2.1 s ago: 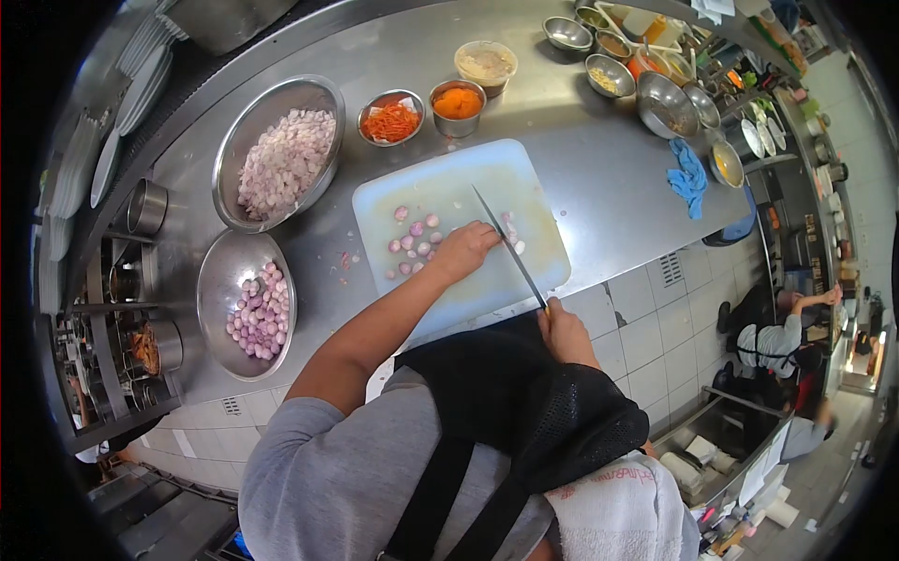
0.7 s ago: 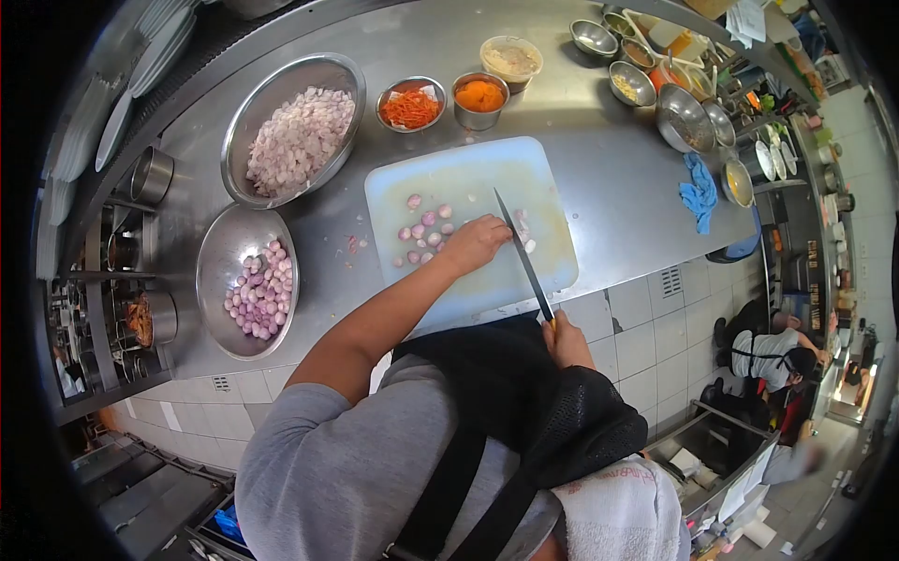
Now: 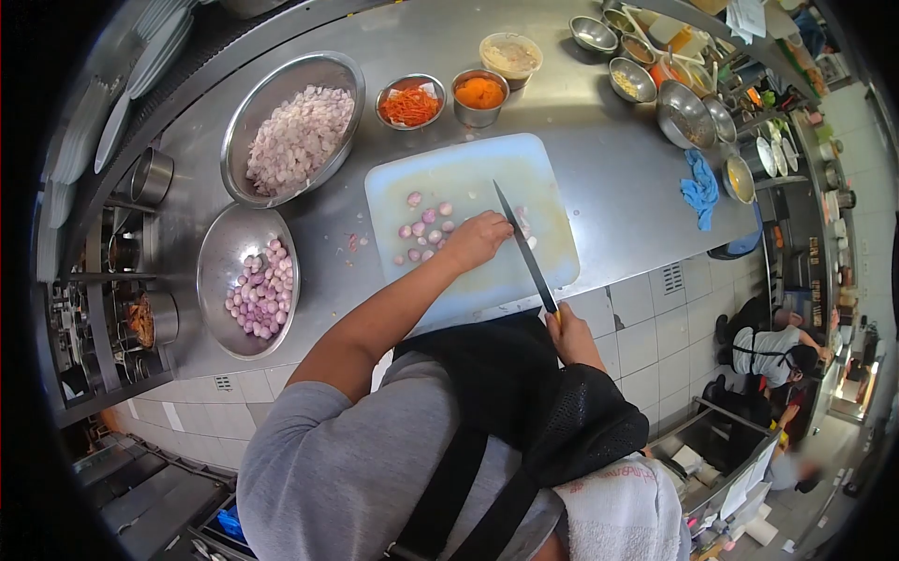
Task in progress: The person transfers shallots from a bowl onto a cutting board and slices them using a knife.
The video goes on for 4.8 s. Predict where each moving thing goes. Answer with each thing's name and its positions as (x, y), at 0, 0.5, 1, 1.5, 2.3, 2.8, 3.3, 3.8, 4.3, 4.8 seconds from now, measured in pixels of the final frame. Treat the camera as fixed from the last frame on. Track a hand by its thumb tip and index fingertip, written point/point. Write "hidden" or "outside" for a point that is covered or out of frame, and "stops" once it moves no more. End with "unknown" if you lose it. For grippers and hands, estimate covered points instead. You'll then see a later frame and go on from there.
peeled shallot: hidden hidden hidden (458, 197) (500, 224) (511, 237) stops
left hand: (503, 234)/(509, 231) (505, 233)/(508, 231) (503, 236)/(508, 231) (466, 203)/(469, 192) (501, 228)/(502, 216) (510, 240)/(511, 236) (507, 241)/(508, 237) (506, 240)/(508, 236) (501, 243)/(507, 231) (511, 240)/(515, 234)

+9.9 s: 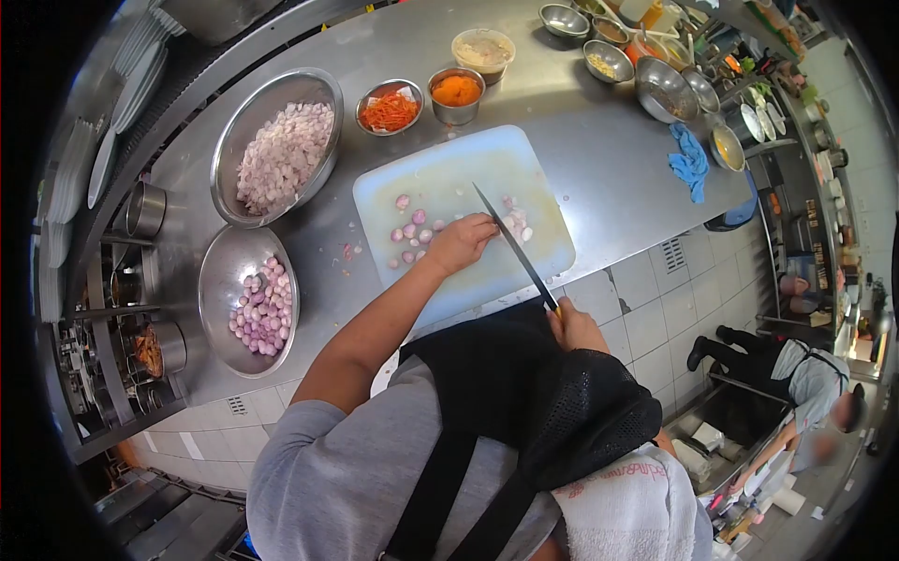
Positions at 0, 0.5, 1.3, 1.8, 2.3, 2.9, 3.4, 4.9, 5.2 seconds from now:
chef's knife with yellow handle: (521, 254) (516, 252) (512, 251) (522, 263) (506, 243) (506, 264) (520, 252) (523, 280) (519, 270)
peeled shallot: hidden hidden hidden hidden hidden hidden (459, 213) (493, 234) (492, 233)
left hand: (490, 235)/(495, 231) (491, 233)/(495, 230) (490, 233)/(495, 230) (489, 233)/(494, 229) (489, 235)/(495, 232) (432, 212)/(434, 200) (460, 220)/(463, 207) (494, 235)/(495, 231) (493, 235)/(494, 231)
right hand: (549, 310)/(560, 307) (542, 306)/(553, 305) (536, 302)/(547, 300) (546, 317)/(557, 315) (530, 292)/(540, 290) (536, 310)/(545, 307) (542, 303)/(549, 301) (544, 335)/(555, 334) (541, 326)/(550, 323)

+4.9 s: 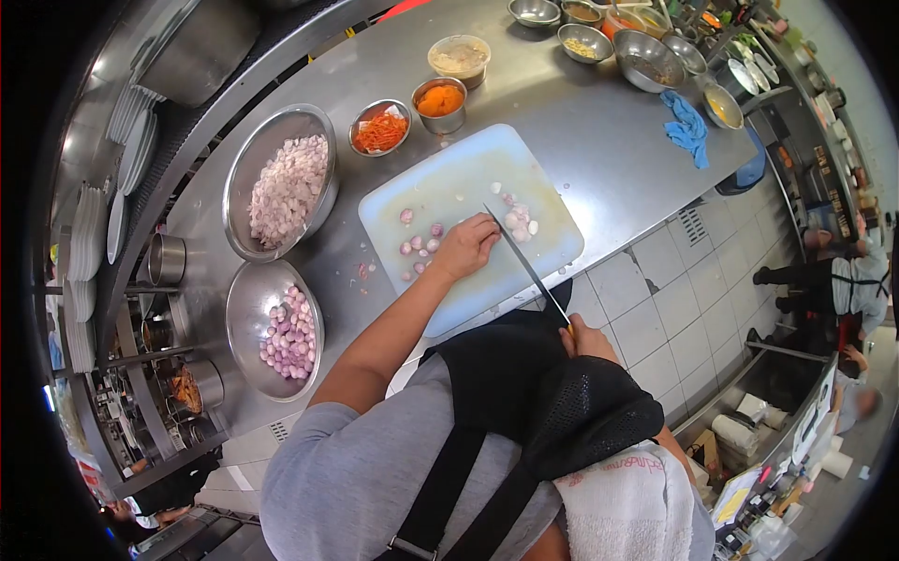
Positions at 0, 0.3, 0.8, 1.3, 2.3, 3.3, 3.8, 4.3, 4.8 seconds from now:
chef's knife with yellow handle: (532, 273) (527, 264) (527, 260) (532, 250) (556, 236) (595, 259) (523, 257) (516, 250) (510, 244)
left hand: (496, 234)/(496, 229) (495, 234)/(495, 230) (494, 236)/(495, 231) (490, 236)/(492, 223) (538, 294)/(540, 292) (488, 223)/(494, 210) (494, 241)/(495, 237) stops
right hand: (560, 325)/(572, 323) (556, 317)/(566, 313) (559, 312)/(569, 308) (560, 295)/(567, 289) (583, 296)/(592, 290) (611, 322)/(622, 307) (557, 311)/(564, 299) (549, 306)/(558, 300) (546, 297)/(554, 292)

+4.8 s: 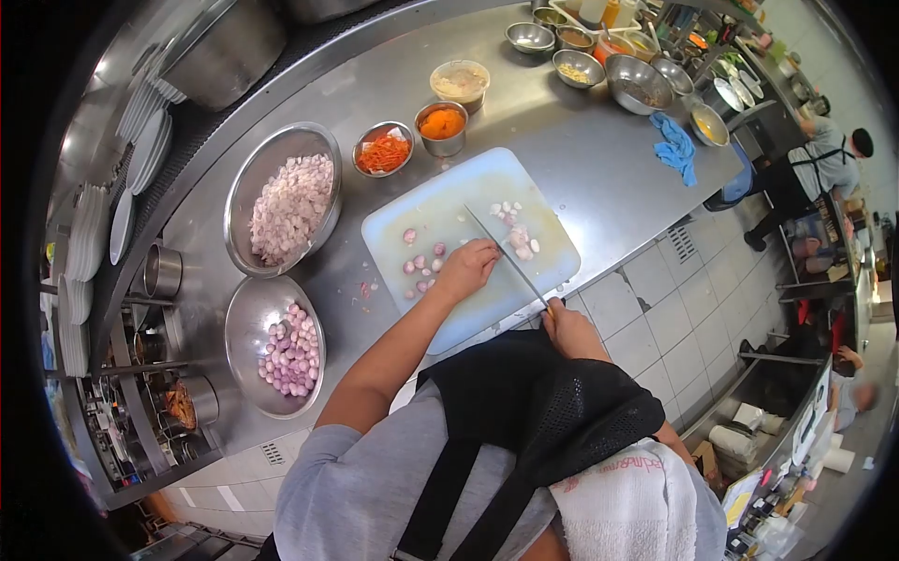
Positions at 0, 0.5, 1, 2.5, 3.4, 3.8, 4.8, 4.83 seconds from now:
chef's knife with yellow handle: (511, 262) (518, 261) (524, 261) (517, 263) (516, 267) (514, 264) (526, 279) (523, 277)

